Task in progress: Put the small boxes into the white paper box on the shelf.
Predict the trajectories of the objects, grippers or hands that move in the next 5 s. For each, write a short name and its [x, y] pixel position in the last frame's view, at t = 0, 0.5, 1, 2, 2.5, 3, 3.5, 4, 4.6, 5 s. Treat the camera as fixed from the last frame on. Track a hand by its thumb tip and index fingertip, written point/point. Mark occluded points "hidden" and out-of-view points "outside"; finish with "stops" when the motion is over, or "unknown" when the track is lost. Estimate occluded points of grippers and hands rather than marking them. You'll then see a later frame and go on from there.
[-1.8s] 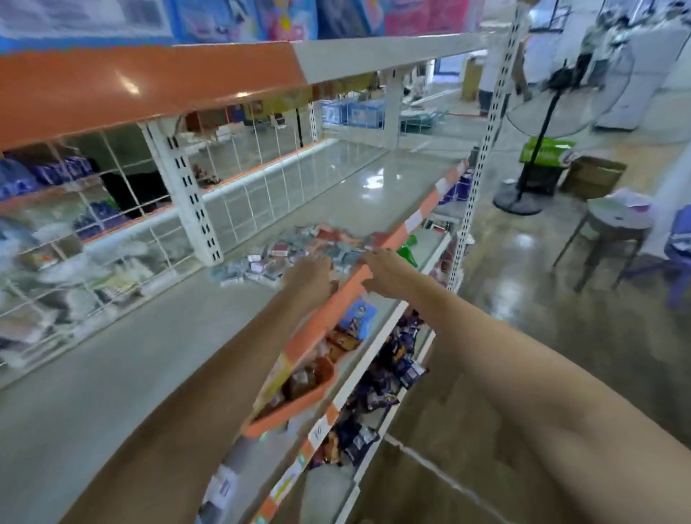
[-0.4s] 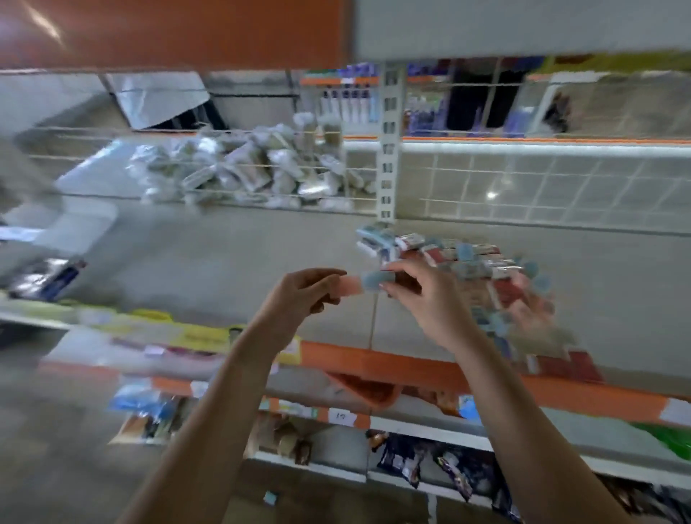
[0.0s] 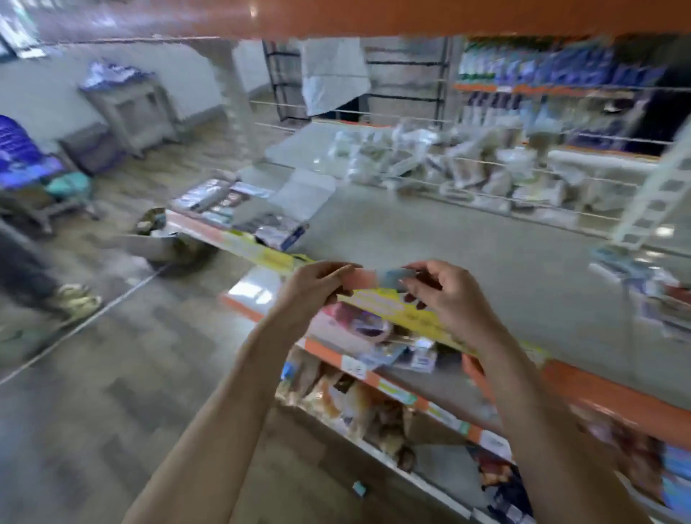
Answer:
small pink box: [360, 279] [222, 223] [206, 180] [216, 176] [221, 179] [236, 194] [238, 211] [238, 215] stops
small blue box: [393, 279] [244, 218] [233, 188] [235, 204] [239, 201] hidden hidden hidden hidden hidden
left hand: [349, 270]/[361, 268] [218, 216]/[224, 217] [207, 176]/[212, 178] [228, 177]/[229, 176] [228, 179]/[235, 180] [241, 196]/[251, 196] [242, 212]/[253, 217] [245, 214]/[258, 218] [250, 218]/[256, 221] [268, 184]/[280, 184]
right hand: [400, 284]/[397, 278] [252, 216]/[247, 213] [235, 184]/[238, 183] [235, 200]/[240, 201] [239, 203]/[241, 203] [251, 199]/[269, 189] [254, 201]/[268, 194] [256, 202]/[269, 195] [258, 202]/[270, 195] [272, 194]/[284, 185]

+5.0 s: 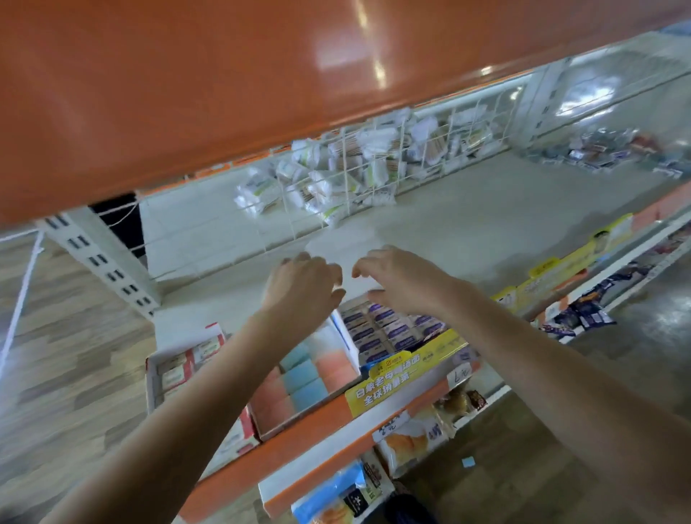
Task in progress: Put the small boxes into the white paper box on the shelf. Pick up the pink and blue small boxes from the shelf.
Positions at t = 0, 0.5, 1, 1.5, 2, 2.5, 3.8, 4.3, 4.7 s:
small blue box: hidden hidden hidden hidden [663, 148] [662, 175] [274, 357] [270, 329] [280, 329]
small pink box: hidden hidden hidden hidden [673, 134] [663, 172] [297, 323] [315, 331] [316, 332]
left hand: [347, 280]/[343, 270] [624, 241]/[605, 212] outside/[687, 177] [676, 155]/[656, 146] [672, 144]/[659, 138] [654, 169]/[660, 174] [260, 360]/[267, 364] [258, 323]/[263, 325] [270, 319]/[274, 318]
right hand: [363, 286]/[350, 267] [622, 238]/[613, 207] outside [678, 148]/[671, 144] [684, 138]/[669, 126] [670, 164]/[659, 167] [296, 319]/[285, 320] [307, 329]/[311, 328] [319, 313]/[312, 323]

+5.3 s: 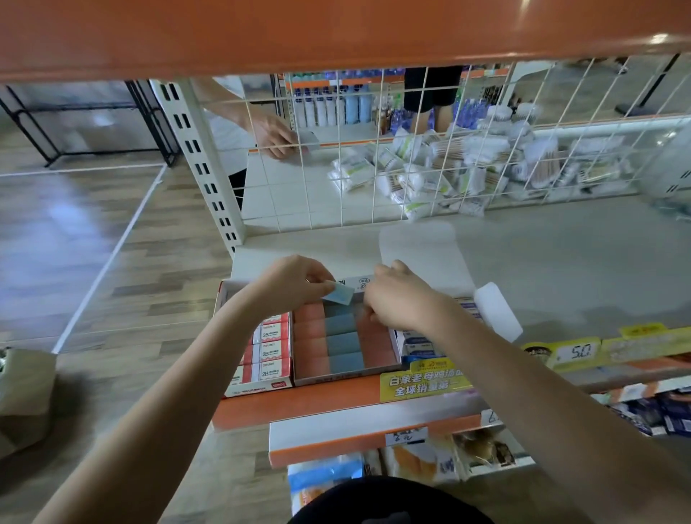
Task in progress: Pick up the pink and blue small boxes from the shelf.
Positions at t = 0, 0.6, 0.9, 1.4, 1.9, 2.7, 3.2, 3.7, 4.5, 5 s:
small blue box: [339, 294] [341, 305] [340, 308] [345, 313] [344, 313] [346, 309] [346, 310] [343, 312] [344, 311] [344, 320]
left hand: [332, 283]/[333, 282] [339, 291]/[340, 284] [336, 293]/[338, 288] [334, 299]/[334, 302] [350, 308]/[352, 293] [353, 332]/[357, 322] [346, 336]/[353, 323] [348, 317]/[350, 303] [345, 320]/[348, 311] [351, 317]/[354, 313]
right hand: [371, 298]/[365, 300] [370, 291]/[361, 288] [378, 289]/[368, 284] [379, 291]/[368, 288] stops

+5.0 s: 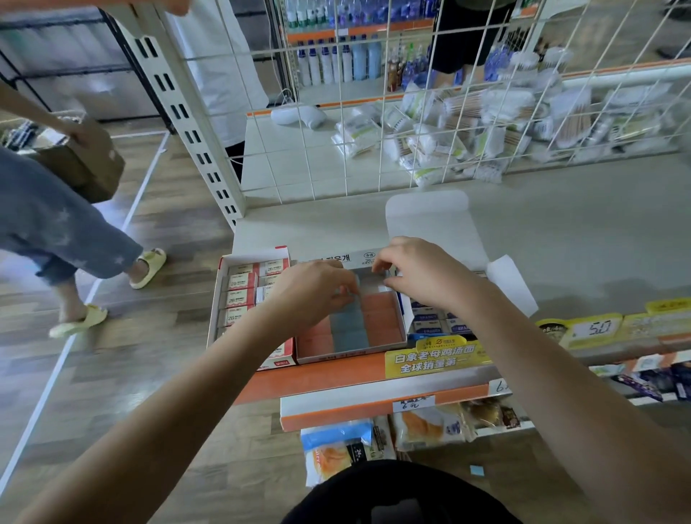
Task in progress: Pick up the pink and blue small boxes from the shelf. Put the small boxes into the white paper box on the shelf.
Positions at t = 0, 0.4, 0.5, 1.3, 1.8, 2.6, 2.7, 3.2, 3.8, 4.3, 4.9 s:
small red and white box: hidden hidden hidden hidden hidden outside outside outside outside outside [386, 328]
small pink box: hidden hidden hidden hidden hidden outside outside outside outside outside [417, 304]
left hand: [355, 293]/[359, 289] [388, 236]/[390, 224] [426, 230]/[427, 214] outside outside outside outside outside outside outside [386, 352]/[376, 319]
right hand: [382, 274]/[371, 267] [408, 244]/[395, 229] [442, 237]/[430, 218] outside outside outside outside outside outside outside [420, 322]/[402, 298]

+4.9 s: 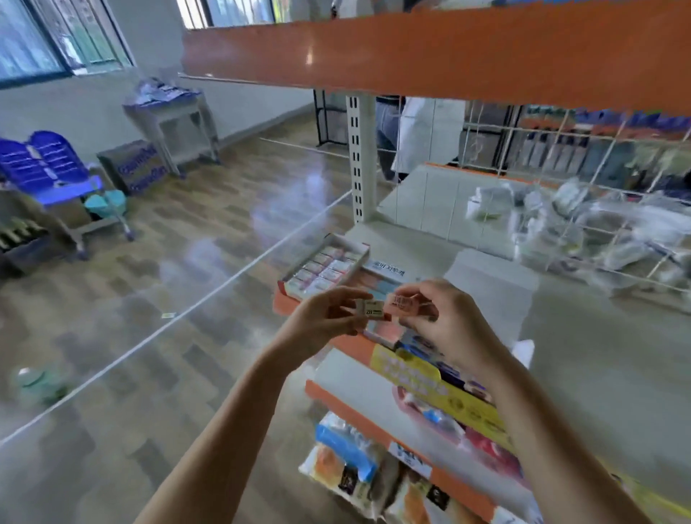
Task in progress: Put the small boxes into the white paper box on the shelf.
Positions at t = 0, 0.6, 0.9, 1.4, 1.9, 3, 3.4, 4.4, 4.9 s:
small red and white box: [374, 309] [367, 265] [374, 267] [380, 262] [373, 260] [335, 239] [329, 241] hidden hidden
small pink box: [402, 305] [404, 268] [408, 297] [404, 297] [401, 297] [403, 299] hidden hidden hidden
left hand: [364, 324]/[370, 298] [361, 272]/[371, 255] [367, 273]/[379, 257] [375, 269]/[384, 252] [367, 267]/[376, 251] [332, 247]/[338, 231] [328, 247]/[338, 234] [359, 244]/[368, 239] [613, 408]/[640, 377]
right hand: [397, 320]/[393, 294] [407, 261]/[405, 258] [412, 285]/[413, 285] [406, 283]/[409, 286] [418, 288]/[406, 290] [416, 277]/[409, 278] [362, 252]/[364, 254] [366, 250]/[375, 241] [622, 417]/[656, 390]

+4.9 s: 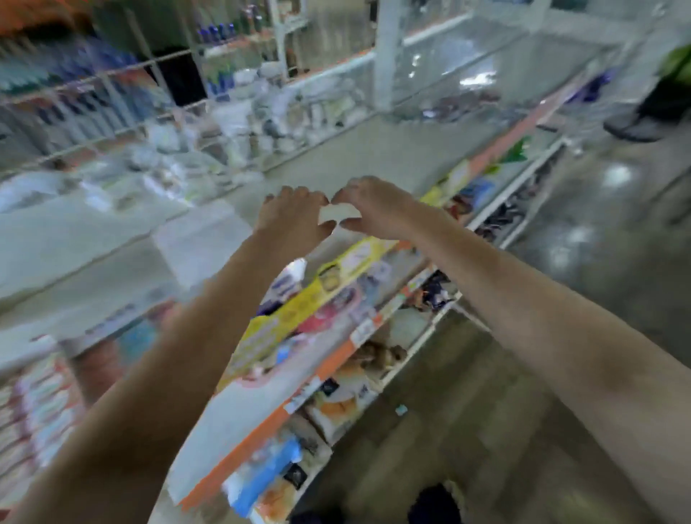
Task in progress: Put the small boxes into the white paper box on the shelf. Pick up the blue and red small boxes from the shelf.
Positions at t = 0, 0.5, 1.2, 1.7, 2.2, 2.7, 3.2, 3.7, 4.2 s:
small blue box: hidden hidden hidden [466, 100] [479, 88] [460, 107] [396, 212] [166, 372] outside
small red and white box: hidden hidden hidden [483, 100] [490, 89] [475, 98] [397, 192] [177, 315] [17, 353]
left hand: [334, 217]/[323, 194] [504, 154]/[489, 137] [474, 104]/[462, 98] [476, 99]/[462, 95] [477, 91]/[480, 85] [459, 109]/[458, 100] [391, 219]/[393, 206] [153, 389]/[144, 375] outside
right hand: [339, 218]/[331, 193] [511, 155]/[505, 139] [505, 96]/[504, 90] [489, 105]/[479, 91] [498, 88]/[488, 88] [479, 95]/[470, 96] [403, 188]/[398, 190] [185, 302]/[171, 309] [10, 345]/[8, 343]

